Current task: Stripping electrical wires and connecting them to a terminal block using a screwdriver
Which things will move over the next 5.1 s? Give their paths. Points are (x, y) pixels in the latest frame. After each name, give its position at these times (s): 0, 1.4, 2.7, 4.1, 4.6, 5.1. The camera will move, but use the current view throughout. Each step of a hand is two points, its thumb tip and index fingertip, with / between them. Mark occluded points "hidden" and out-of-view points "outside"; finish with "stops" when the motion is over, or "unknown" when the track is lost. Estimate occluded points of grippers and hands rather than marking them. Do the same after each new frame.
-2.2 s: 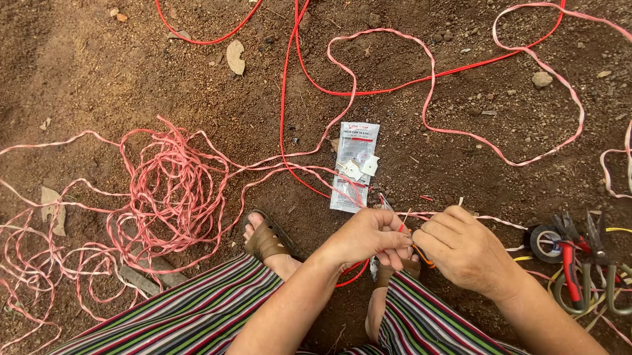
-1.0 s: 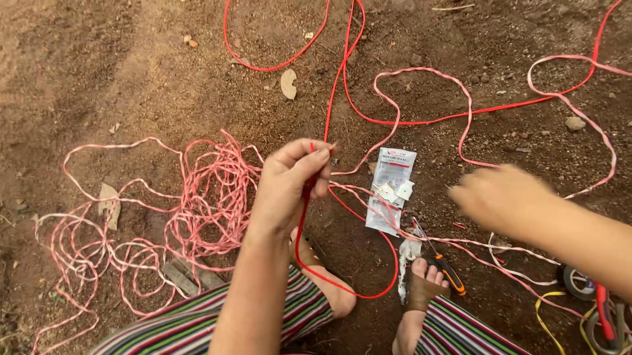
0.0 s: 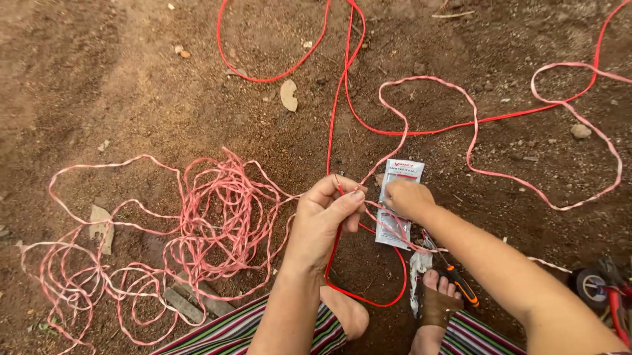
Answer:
red electrical wire: (329, 163) (369, 191) (350, 181) (348, 183) (349, 183) (343, 185)
orange and black screwdriver: (448, 268) (448, 268) (513, 297) (500, 279) (508, 277) (510, 277)
small brass terminal pin: hidden (483, 281) (446, 240) (439, 253) (440, 254) (448, 256)
left hand: (360, 193)/(362, 191) (492, 291)/(487, 278) (433, 237)/(435, 236) (437, 246)/(436, 246) (439, 248)/(436, 248) (448, 248)/(445, 247)
right hand: (389, 200)/(394, 198) (488, 283)/(483, 263) (511, 310)/(489, 273) (518, 296)/(504, 273) (532, 284)/(515, 265) (484, 281)/(480, 270)

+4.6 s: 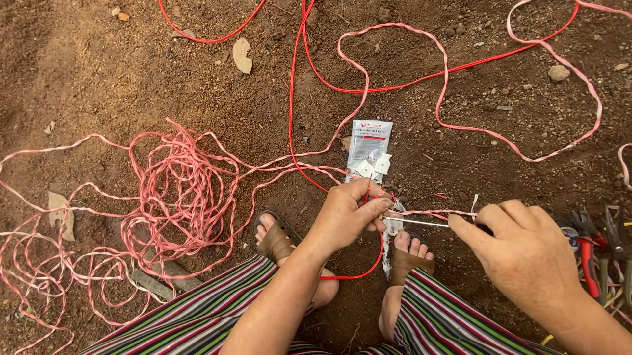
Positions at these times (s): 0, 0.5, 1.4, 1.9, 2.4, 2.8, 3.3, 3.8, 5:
orange and black screwdriver: (450, 227) (454, 227) (445, 230) (457, 227) (454, 230) (456, 233) (454, 235) (459, 236) (460, 239)
small brass terminal pin: (388, 211) (397, 212) (412, 226) (422, 217) (423, 224) (419, 225) (419, 223) (423, 223) (426, 229)
left hand: (387, 205)/(384, 206) (396, 205)/(394, 204) (409, 213)/(410, 208) (416, 225)/(417, 211) (419, 222)/(420, 216) (417, 223)/(419, 220) (418, 223)/(418, 218) (419, 227)/(418, 218) (417, 231)/(420, 227)
right hand: (476, 231)/(459, 215) (431, 234)/(428, 223) (424, 235)/(420, 232) (431, 221)/(430, 226) (425, 233)/(423, 226) (428, 227)/(421, 230) (419, 236)/(420, 226) (430, 228)/(429, 223) (431, 231)/(432, 226)

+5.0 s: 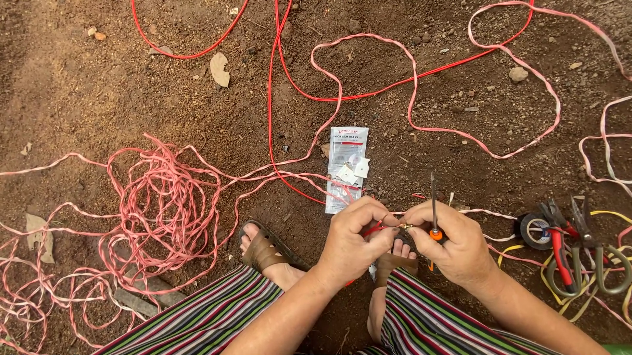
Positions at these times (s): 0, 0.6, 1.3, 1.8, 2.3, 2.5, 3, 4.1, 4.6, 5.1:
orange and black screwdriver: (436, 234) (434, 234) (444, 233) (446, 238) (445, 234) (448, 235) (448, 236) (443, 244) (442, 245) (447, 236)
left hand: (396, 228)/(397, 224) (392, 232)/(396, 221) (407, 237)/(403, 227) (404, 237)/(401, 230) (402, 235)/(400, 228) (398, 239)/(397, 227) stops
right hand: (409, 228)/(410, 223) (411, 231)/(409, 225) (414, 234)/(410, 226) (414, 239)/(410, 230) (412, 235)/(410, 227) (413, 240)/(415, 230) (412, 239)/(412, 230) (414, 243)/(416, 232) (417, 247)/(417, 237) (420, 239)/(417, 238)

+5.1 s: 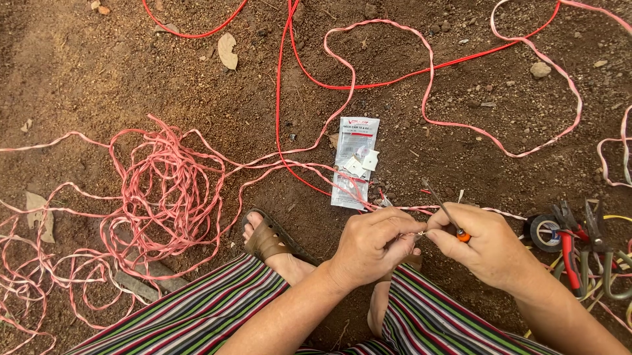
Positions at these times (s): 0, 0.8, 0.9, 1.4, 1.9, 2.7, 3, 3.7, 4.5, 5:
red electrical wire: (278, 143) (279, 141) (279, 141) (279, 142) (277, 143) (280, 137) (279, 136) (269, 155) (270, 261) (216, 283)
orange and black screwdriver: (461, 235) (456, 242) (456, 243) (457, 240) (466, 239) (410, 236) (410, 232) (410, 232) hidden hidden
small brass terminal pin: (422, 233) (420, 231) (420, 233) (421, 231) (421, 226) (378, 183) (378, 183) (388, 196) hidden hidden
left hand: (412, 238)/(418, 229) (409, 235)/(417, 227) (410, 235)/(419, 227) (410, 236)/(419, 225) (410, 233)/(416, 223) (371, 189)/(371, 180) (372, 186)/(373, 178) (385, 197)/(386, 187) (345, 331)/(346, 322) outside
right hand: (434, 238)/(431, 236) (435, 239)/(437, 230) (435, 240)/(437, 232) (435, 237)/(436, 235) (435, 239)/(434, 230) (411, 219)/(413, 215) (409, 201)/(415, 200) (404, 208)/(408, 202) (403, 197)/(404, 194) unknown

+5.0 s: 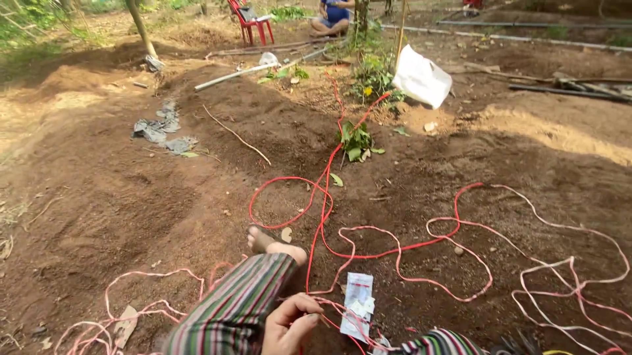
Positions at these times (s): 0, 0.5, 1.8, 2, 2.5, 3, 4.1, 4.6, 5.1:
red electrical wire: (309, 268) (298, 260) (305, 259) stops
left hand: (315, 321)/(319, 315) (328, 292)/(329, 290) (338, 313)/(343, 309) (338, 313)/(342, 309) (339, 312)/(343, 309) (334, 305)/(336, 301) (333, 305)/(335, 299) (336, 306)/(338, 302) (336, 309)/(339, 306)

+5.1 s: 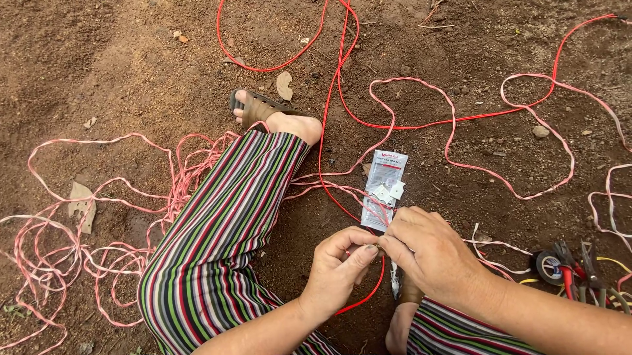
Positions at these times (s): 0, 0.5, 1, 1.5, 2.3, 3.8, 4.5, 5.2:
left hand: (372, 252)/(377, 247) (372, 250)/(378, 243) (372, 249)/(378, 245) (369, 248)/(375, 239) (374, 252)/(377, 233) (374, 252)/(377, 245) stops
right hand: (383, 244)/(392, 250) (391, 252)/(377, 232) (385, 255)/(379, 241) (378, 264)/(386, 237) (398, 247)/(392, 239) (399, 249)/(396, 243) (403, 249)/(399, 243) (399, 252)/(395, 247)

